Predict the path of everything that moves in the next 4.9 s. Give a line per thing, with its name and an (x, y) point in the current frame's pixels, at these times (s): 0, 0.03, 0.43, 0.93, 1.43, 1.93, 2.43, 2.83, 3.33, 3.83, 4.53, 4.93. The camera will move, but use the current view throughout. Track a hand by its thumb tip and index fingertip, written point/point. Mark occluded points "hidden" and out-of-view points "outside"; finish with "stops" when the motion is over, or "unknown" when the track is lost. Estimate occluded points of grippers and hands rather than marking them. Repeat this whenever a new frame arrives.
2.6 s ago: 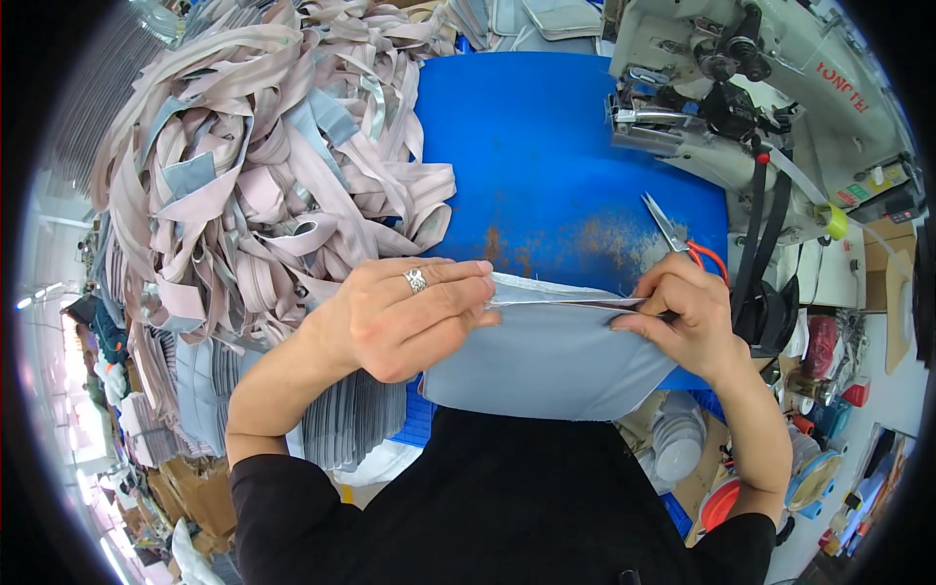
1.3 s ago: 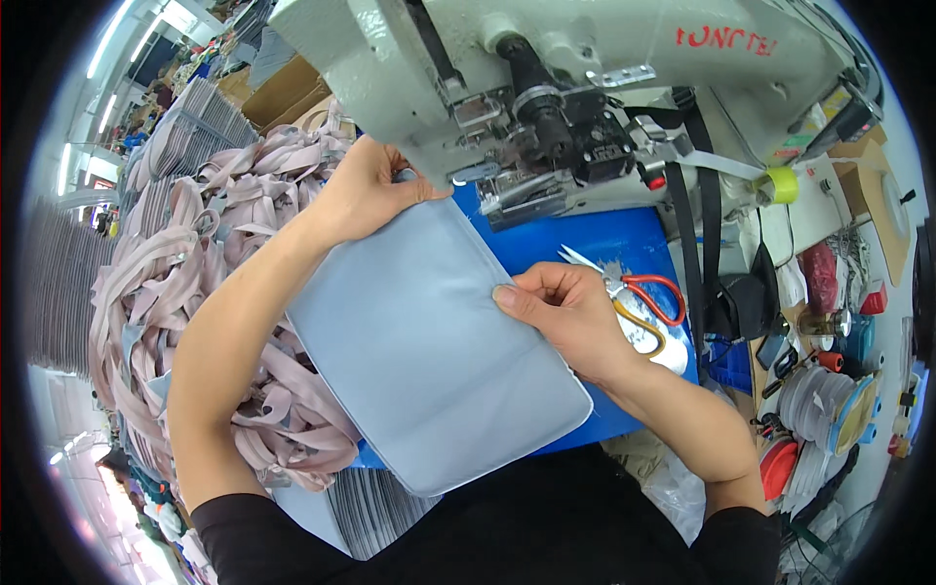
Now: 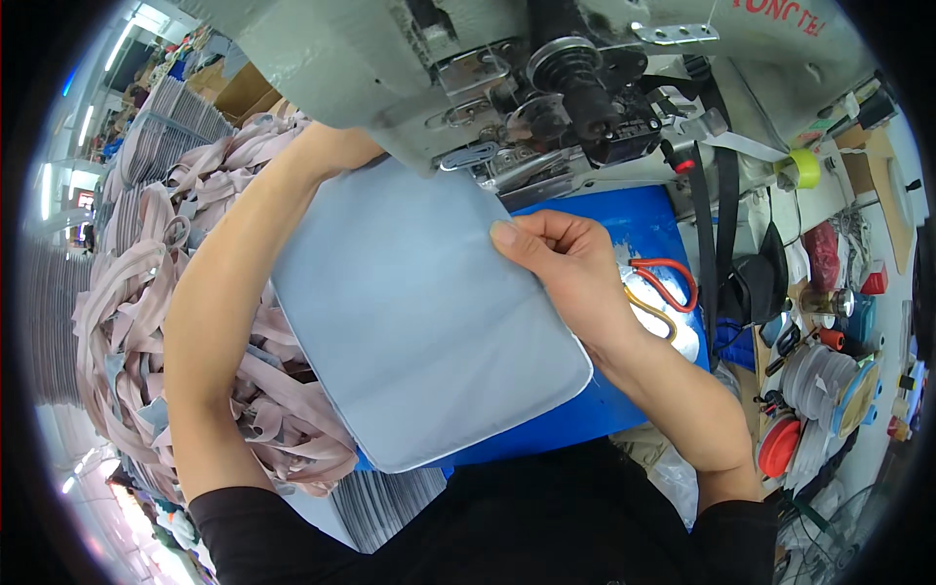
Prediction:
gray-blue fabric pouch with pink lining: (427, 310) (433, 301) (434, 289) (431, 251) (425, 226) (412, 232) (406, 221) (378, 181) (390, 197) (393, 207) (413, 254) (363, 230)
left hand: (436, 123)/(455, 91) (437, 121)/(455, 89) (454, 109)/(467, 78) (420, 117)/(422, 81) (461, 271)/(446, 260) (510, 302)/(513, 293) (504, 310)/(516, 295) (416, 212)/(427, 207) (426, 282)/(415, 281) (513, 321)/(508, 315) (383, 239)/(457, 198) (437, 285)/(478, 197)
right hand: (503, 230)/(497, 239) (504, 225)/(498, 235) (522, 259)/(508, 255) (492, 196)/(483, 201) (488, 272)/(508, 237) (518, 269)/(506, 264) (482, 195)/(480, 197) (488, 192)/(487, 197) (484, 188)/(483, 204) (480, 215)/(484, 212) (492, 220)/(481, 200) (499, 226)/(492, 200)

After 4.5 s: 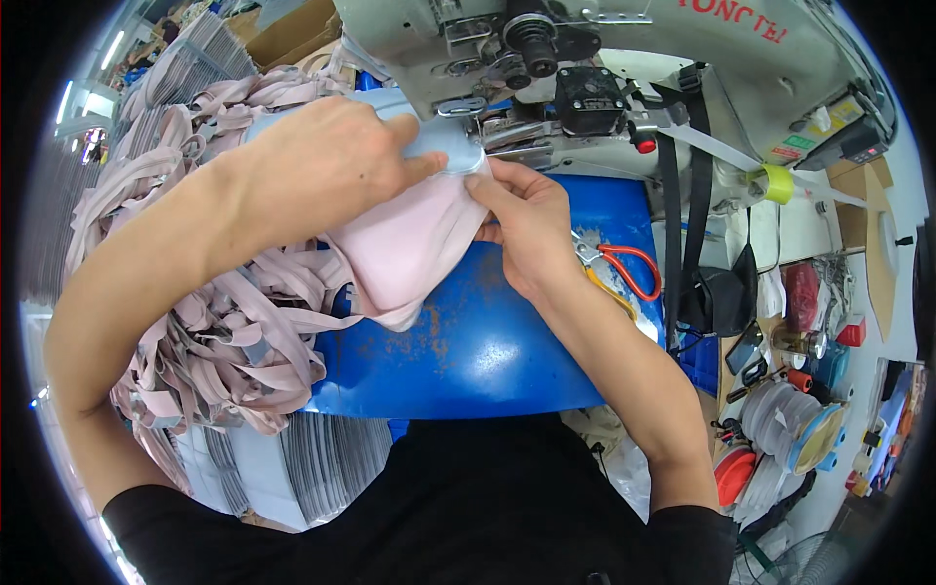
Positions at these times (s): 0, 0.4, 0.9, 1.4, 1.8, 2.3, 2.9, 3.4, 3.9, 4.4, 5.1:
gray-blue fabric pouch with pink lining: (395, 197) (355, 169) (365, 180) (374, 208) (394, 227) (368, 176) (387, 195) (404, 192) (394, 199) (386, 181) (423, 259)
left hand: (371, 176)/(442, 152) (411, 225)/(459, 153) (471, 203)/(471, 176) (430, 289)/(465, 221) (488, 292)/(514, 244) (464, 196)/(489, 159) (447, 269)/(467, 254) (364, 190)/(462, 169) (395, 167)/(442, 139) (434, 208)/(460, 153) (493, 234)/(479, 184)
right hand: (470, 180)/(464, 164) (476, 186)/(474, 165) (475, 198)/(476, 168) (483, 267)/(478, 214) (499, 281)/(490, 257) (474, 189)/(466, 174) (466, 192)/(473, 172) (473, 208)/(465, 173) (473, 176)/(470, 164) (476, 176)/(471, 163) (488, 237)/(489, 196)

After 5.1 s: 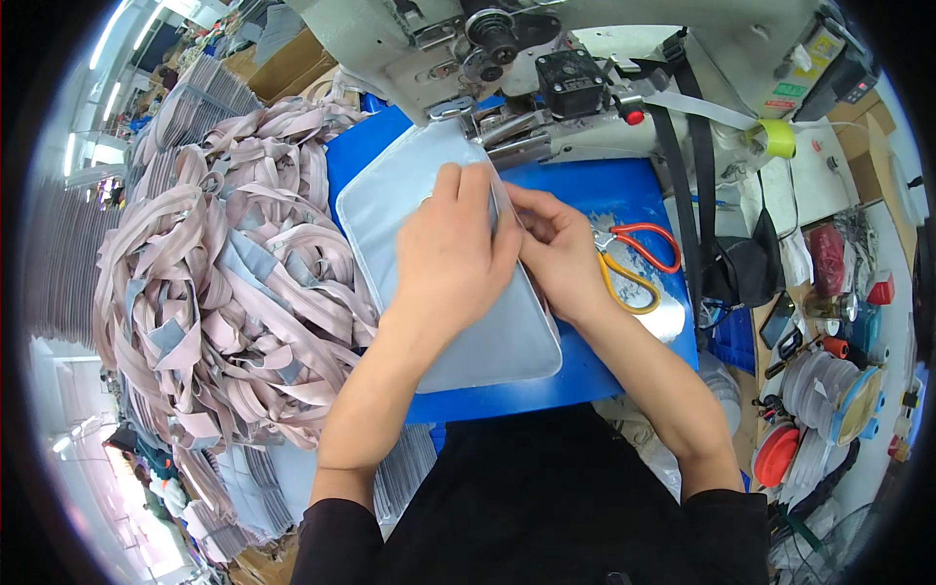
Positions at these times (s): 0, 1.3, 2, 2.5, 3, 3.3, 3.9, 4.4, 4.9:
gray-blue fabric pouch with pink lining: (439, 260) (379, 172) (393, 172) (339, 156) (358, 225) (382, 223) (402, 238) (346, 193) (370, 175)
left hand: (502, 227)/(482, 181) (474, 209)/(487, 176) (370, 217)/(456, 183) (397, 191)/(438, 156) (469, 223)/(469, 185) (474, 200)/(474, 164) (468, 288)/(498, 264) (449, 199)/(479, 174) (405, 221)/(459, 168)
right hand: (499, 231)/(495, 193) (481, 174)/(472, 172) (481, 199)/(479, 175) (477, 170)/(479, 167) (483, 172)/(477, 164) (487, 191)/(485, 166) (513, 264)/(497, 239) (474, 183)/(465, 174) (451, 182)/(464, 167)

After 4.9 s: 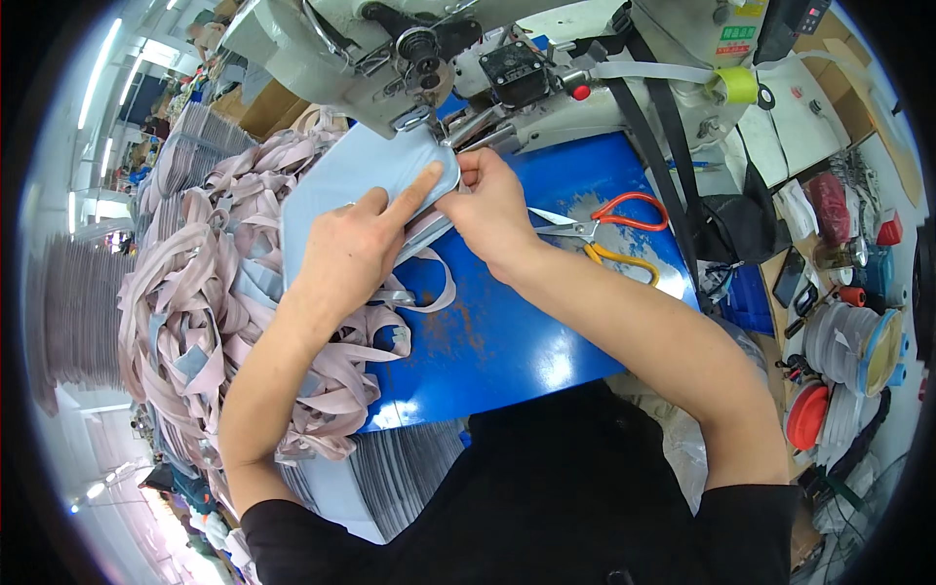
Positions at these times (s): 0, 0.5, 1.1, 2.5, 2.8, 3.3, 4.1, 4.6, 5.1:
gray-blue fabric pouch with pink lining: (358, 190) (337, 194) (320, 231) (436, 279) (422, 255) (417, 250) (404, 217) (393, 175) (405, 185)
left hand: (396, 227)/(436, 171) (396, 209)/(434, 176) (415, 193)/(433, 158) (352, 290)/(344, 264) (333, 261)/(323, 234) (323, 268)/(314, 236) (328, 269)/(309, 238) (315, 229)/(302, 203) (348, 255)/(317, 229)
right hand: (435, 186)/(446, 170) (458, 186)/(454, 171) (452, 165)/(452, 168) (482, 202)/(463, 199) (469, 166)/(452, 170) (571, 108)/(537, 134) (482, 194)/(458, 182) unknown

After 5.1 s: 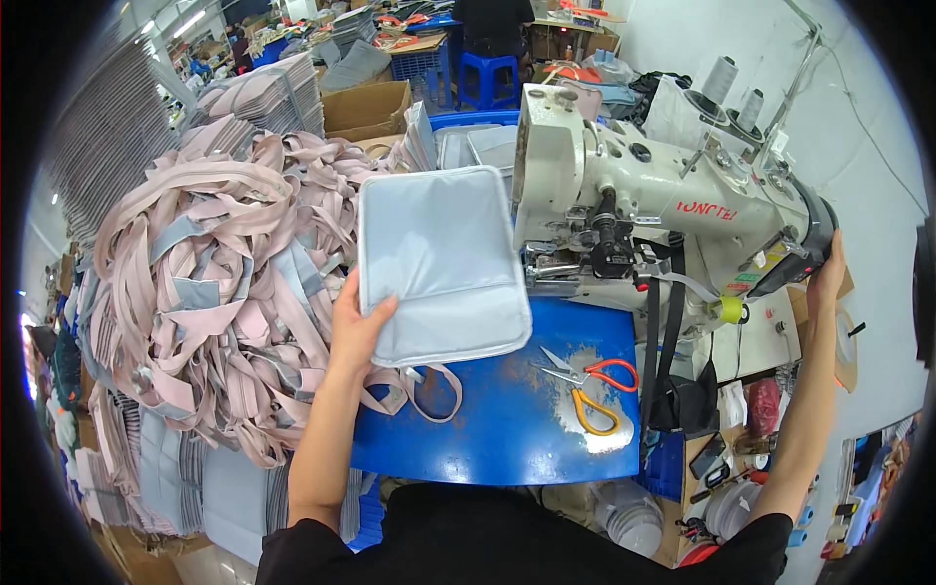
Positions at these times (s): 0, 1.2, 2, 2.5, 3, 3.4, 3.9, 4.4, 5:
gray-blue fabric pouch with pink lining: (439, 266) (408, 295) (482, 194) stops
scissors with red and yellow handles: (585, 382) (534, 356) (570, 361) stops
tangled pile of pink zipper loops: (227, 285) (227, 285) (227, 285) (232, 288) (226, 289) (226, 292) (227, 290) (235, 303) (239, 326)
pink zipper loop with gray patch: hidden hidden hidden (338, 356) (338, 356) (338, 356) (338, 356) (362, 362) (399, 377)
left hand: (396, 301)/(375, 261) (367, 322)/(348, 291) (436, 302)/(448, 269) (350, 378)/(340, 344) (340, 372)/(333, 340) (330, 368)/(323, 340) (328, 373)/(323, 345) (339, 381)/(333, 347) (440, 452)/(446, 423)
right hand: (839, 230)/(824, 220) (529, 386)/(539, 337) (539, 396)/(544, 365) (363, 358)/(347, 309) (359, 343)/(337, 306) (343, 336)/(328, 299) (339, 335)/(326, 298) (350, 337)/(347, 311) (441, 386)/(436, 355)

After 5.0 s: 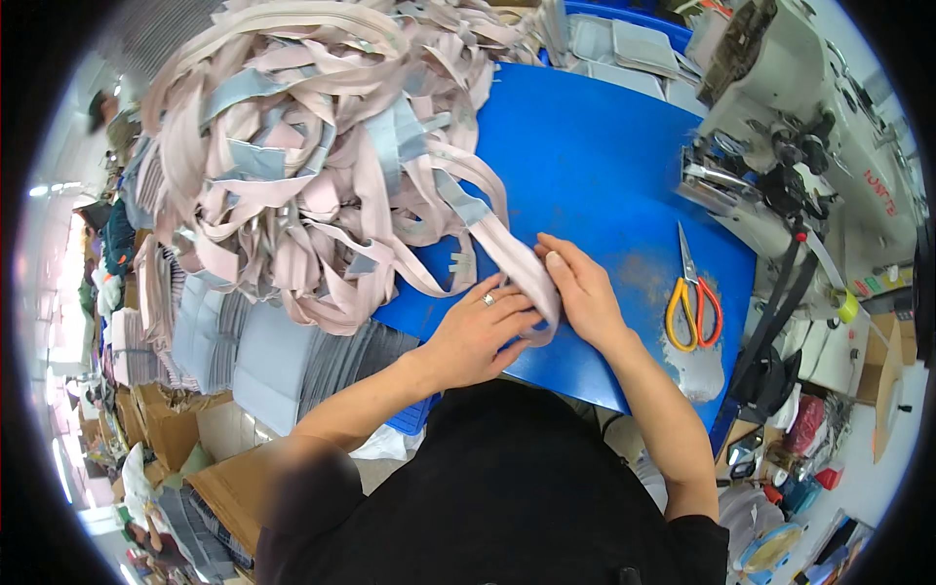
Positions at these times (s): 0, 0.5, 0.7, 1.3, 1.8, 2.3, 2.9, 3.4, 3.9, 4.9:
tangled pile of pink zipper loops: (314, 161) (319, 143) (324, 125) (339, 132) (321, 118) stops
pink zipper loop with gray patch: (497, 249) (531, 239) (531, 240) (604, 279) (606, 296) (573, 314) (564, 289) (568, 302) (580, 291) (613, 260)
gray-blue fabric panel: hidden hidden hidden hidden hidden hidden hidden hidden (539, 198) (583, 329)
left hand: (520, 348)/(538, 318) (308, 173)/(258, 107) (301, 104)/(267, 41) (319, 103)/(288, 39) (474, 273)/(474, 208) (549, 361)/(572, 361) unknown
right hand: (544, 272)/(547, 235) (562, 258)/(564, 225) (567, 264)/(565, 238) (672, 343)/(668, 338) (639, 386)/(653, 352) (607, 380)/(612, 355) (667, 304)/(670, 264) (635, 326)/(647, 284) (620, 237)/(596, 219) (632, 325)/(634, 299)

